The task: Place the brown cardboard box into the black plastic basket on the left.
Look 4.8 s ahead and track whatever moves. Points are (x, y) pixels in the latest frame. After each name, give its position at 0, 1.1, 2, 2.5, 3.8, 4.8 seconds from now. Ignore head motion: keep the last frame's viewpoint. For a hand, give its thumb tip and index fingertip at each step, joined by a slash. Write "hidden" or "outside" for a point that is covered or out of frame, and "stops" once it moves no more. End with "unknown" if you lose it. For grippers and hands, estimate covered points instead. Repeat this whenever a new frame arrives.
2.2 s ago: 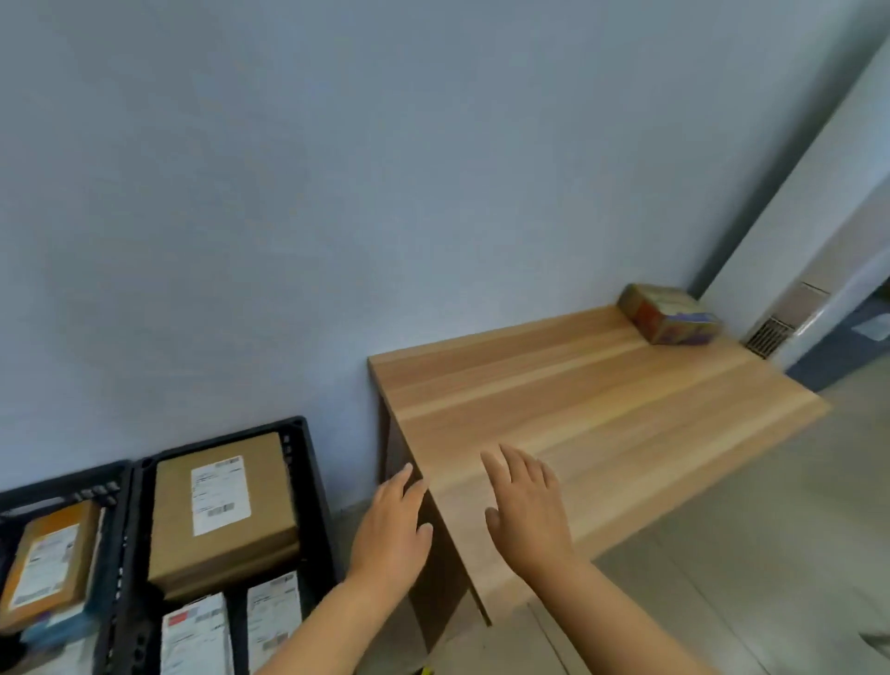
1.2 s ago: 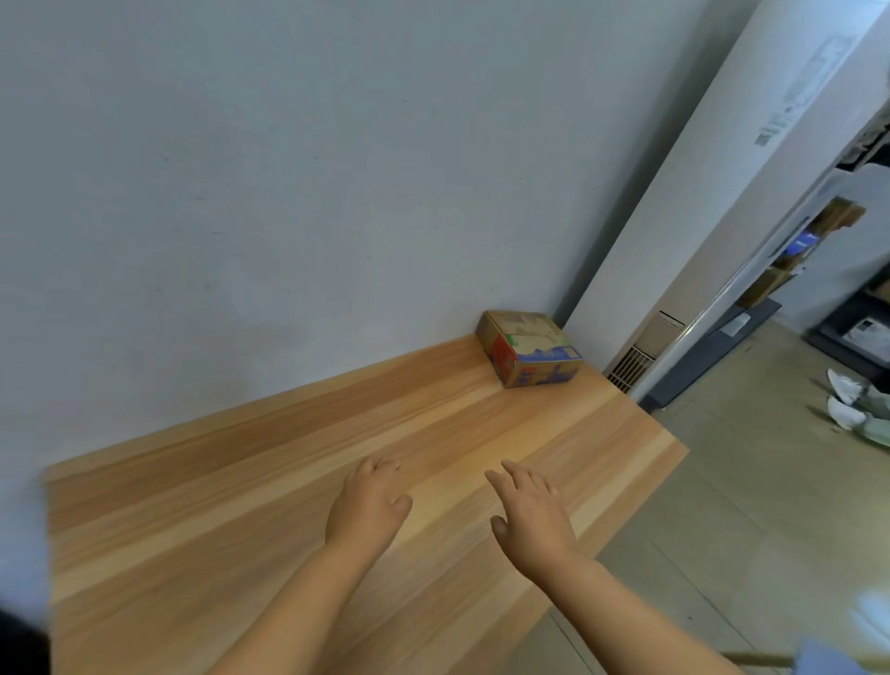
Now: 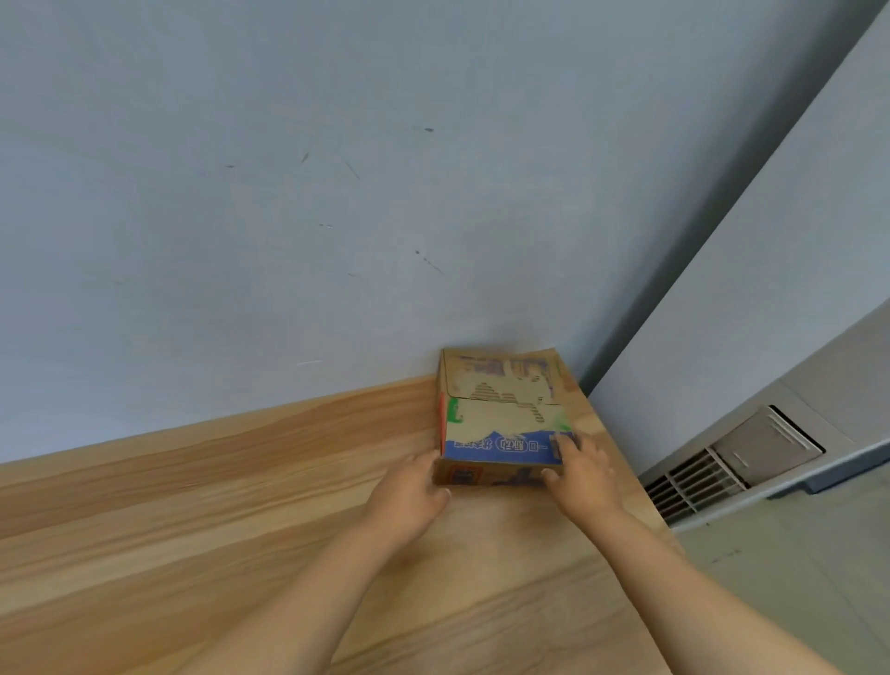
brown cardboard box with blue and red print: (502, 415) (293, 487) outside outside outside outside
left hand: (446, 490)/(446, 447) (154, 580)/(161, 528) unknown
right hand: (543, 464)/(559, 428) (330, 502)/(324, 504) unknown

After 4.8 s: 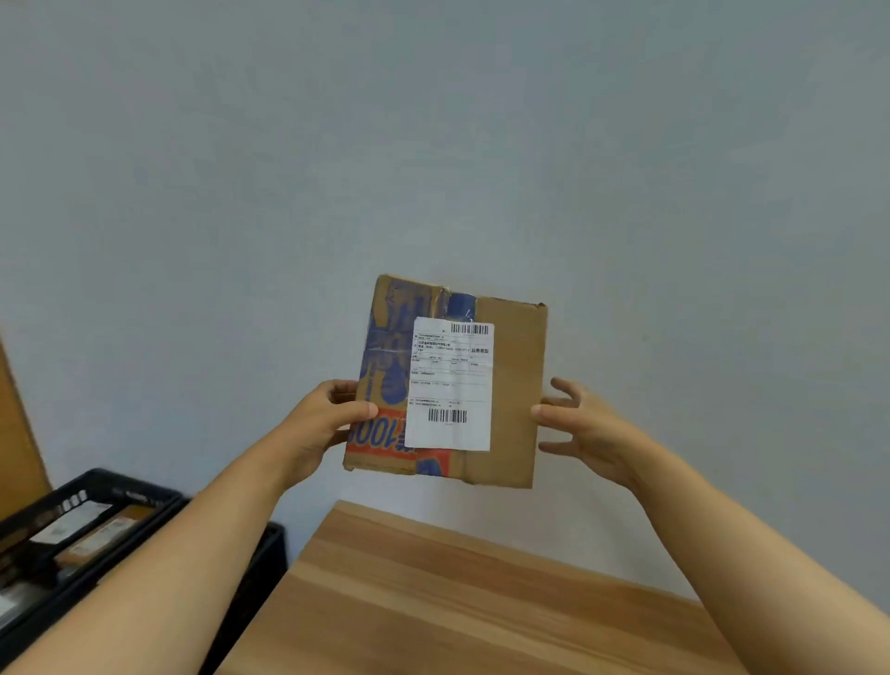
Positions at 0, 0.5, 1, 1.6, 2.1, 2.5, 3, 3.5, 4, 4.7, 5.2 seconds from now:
brown cardboard box with blue and red print: (449, 383) (324, 424) (19, 485) outside outside outside outside outside outside outside outside
left hand: (377, 407)/(369, 390) (237, 464)/(237, 456) outside outside outside outside outside outside outside outside outside
right hand: (524, 412)/(545, 379) (396, 469)/(402, 440) (109, 524)/(154, 498) outside outside outside/(22, 538) (6, 543)/(21, 551) outside outside outside outside

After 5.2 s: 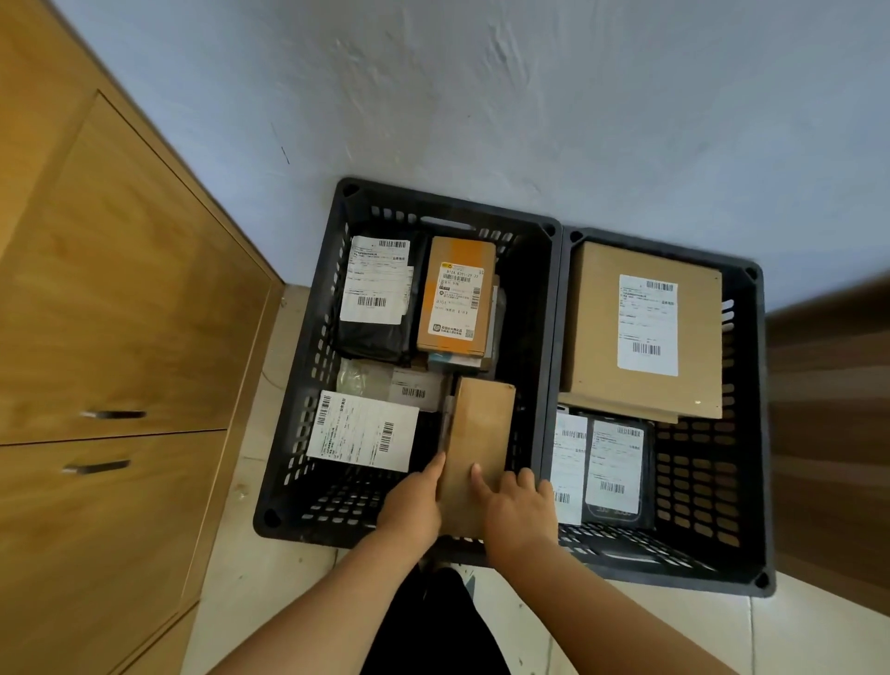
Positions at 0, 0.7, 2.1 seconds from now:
left hand: (431, 499)/(441, 442) (424, 491)/(432, 436) (430, 480)/(434, 470)
right hand: (490, 517)/(474, 449) (528, 496)/(518, 447) (479, 520)/(461, 447)

